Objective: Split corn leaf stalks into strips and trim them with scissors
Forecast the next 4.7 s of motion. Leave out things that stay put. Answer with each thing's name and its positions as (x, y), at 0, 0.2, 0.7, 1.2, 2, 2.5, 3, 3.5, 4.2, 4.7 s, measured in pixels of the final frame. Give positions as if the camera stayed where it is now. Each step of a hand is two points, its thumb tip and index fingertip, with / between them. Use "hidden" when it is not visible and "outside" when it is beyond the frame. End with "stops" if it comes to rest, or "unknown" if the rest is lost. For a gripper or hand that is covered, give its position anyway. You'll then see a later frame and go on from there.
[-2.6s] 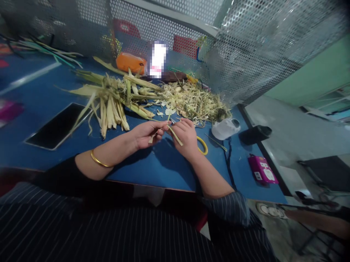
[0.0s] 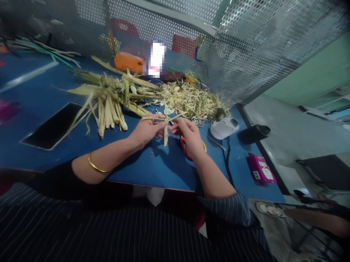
thin pale corn leaf strips: (166, 121) (167, 119) (172, 112) (172, 122) (170, 126) (173, 138) (169, 124) (164, 124) (165, 116) (173, 129)
left hand: (170, 123)/(169, 120) (167, 124)/(169, 115) (159, 115)/(167, 111) (172, 121)/(172, 121) (172, 123)/(171, 130) (175, 139)/(170, 145) (172, 122)/(173, 126) (170, 124)/(169, 121) (168, 120)/(167, 114) (175, 126)/(177, 126)
right hand: (179, 119)/(173, 123) (166, 128)/(166, 127) (185, 120)/(181, 126) (176, 125)/(174, 130) (182, 121)/(180, 125) (171, 127)/(173, 132) (180, 124)/(180, 124) (168, 136)/(161, 130) (183, 119)/(177, 126) (180, 121)/(181, 125)

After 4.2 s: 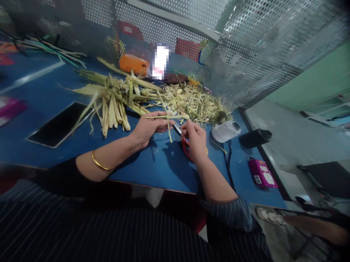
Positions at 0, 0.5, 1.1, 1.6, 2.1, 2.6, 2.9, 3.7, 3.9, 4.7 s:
thin pale corn leaf strips: (167, 118) (176, 131) (173, 135) (173, 145) (169, 128) (171, 126) (173, 128) (168, 126) (170, 129) (170, 125)
left hand: (171, 122)/(170, 116) (178, 127)/(180, 128) (177, 134)/(175, 137) (176, 146)/(168, 155) unknown
right hand: (185, 121)/(179, 128) (183, 123)/(183, 127) (184, 121)/(180, 128) (172, 131)/(174, 136) (177, 131)/(175, 132) (168, 137)/(162, 137) (178, 127)/(178, 131) (173, 133)/(167, 132) (175, 131)/(172, 133) (177, 129)/(178, 126)

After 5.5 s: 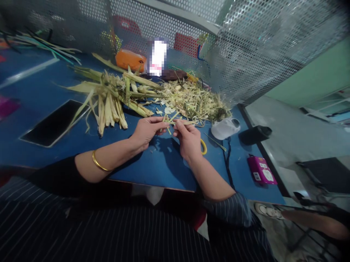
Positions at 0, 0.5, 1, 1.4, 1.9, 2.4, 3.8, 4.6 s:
thin pale corn leaf strips: (170, 122) (171, 126) (170, 126) (170, 127) (171, 129) (172, 136) (172, 132) (167, 124)
left hand: (173, 123)/(170, 121) (173, 128)/(171, 125) (171, 129)/(169, 126) (171, 130)/(169, 128) (169, 131)/(171, 130) (170, 141)/(170, 146) (177, 136)/(171, 141) (172, 125)/(168, 126)
right hand: (176, 121)/(174, 124) (180, 122)/(180, 122) (175, 126)/(175, 127) (174, 128)/(174, 130) (175, 127)/(175, 125) (176, 128)/(176, 130) (180, 122)/(180, 128) (164, 133)/(165, 134)

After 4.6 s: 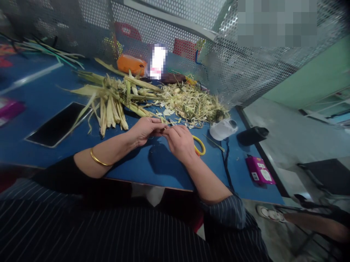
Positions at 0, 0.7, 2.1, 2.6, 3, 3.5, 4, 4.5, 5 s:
thin pale corn leaf strips: (166, 125) (161, 124) (170, 132) (169, 142) (169, 143) (171, 135) (167, 122) (167, 125) (164, 125)
left hand: (171, 126)/(167, 127) (168, 124)/(167, 121) (173, 131)/(167, 138) (174, 137)/(165, 145) (174, 141)/(167, 146) (175, 133)/(168, 141) (173, 123)/(172, 128) (170, 126)/(171, 127) (167, 126)/(168, 126)
right hand: (164, 134)/(164, 135) (168, 131)/(170, 135) (175, 123)/(177, 131) (169, 129)/(171, 134) (171, 128)/(171, 132) (176, 123)/(174, 127) (184, 123)/(183, 124) (164, 133)/(165, 143) (168, 130)/(169, 135)

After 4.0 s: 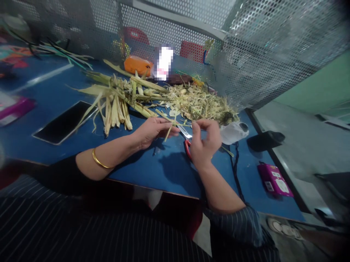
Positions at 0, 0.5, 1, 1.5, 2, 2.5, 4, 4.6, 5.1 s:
thin pale corn leaf strips: (173, 123) (172, 126) (169, 126) (171, 126) (172, 127) (174, 135) (176, 136) (172, 126) (172, 123)
left hand: (178, 124)/(178, 129) (176, 127)/(177, 128) (173, 127)/(174, 127) (174, 129)/(172, 131) (175, 125)/(173, 130) (178, 136)/(173, 140) (179, 135)/(178, 138) (174, 124)/(174, 126) (172, 123)/(175, 121)
right hand: (191, 124)/(190, 126) (169, 134)/(169, 145) (174, 131)/(174, 137) (173, 134)/(174, 142) (176, 131)/(177, 142) (181, 125)/(180, 131) (183, 125)/(184, 130) (177, 130)/(177, 136) (175, 128)/(173, 135)

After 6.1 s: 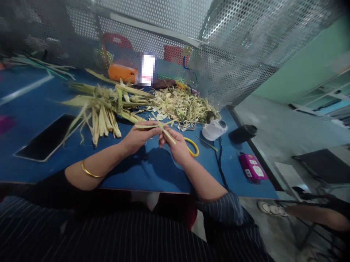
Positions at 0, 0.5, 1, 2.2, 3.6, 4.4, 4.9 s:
thin pale corn leaf strips: (161, 127) (160, 128) (160, 127) (158, 132) (161, 135) stops
left hand: (165, 130)/(165, 133) (163, 126)/(165, 131) (163, 127)/(161, 135) (163, 130)/(157, 137) (83, 99)/(83, 99) unknown
right hand: (163, 130)/(161, 139) (160, 132)/(158, 140) (155, 135)/(155, 142) (166, 130)/(164, 129) (164, 135)/(164, 132) stops

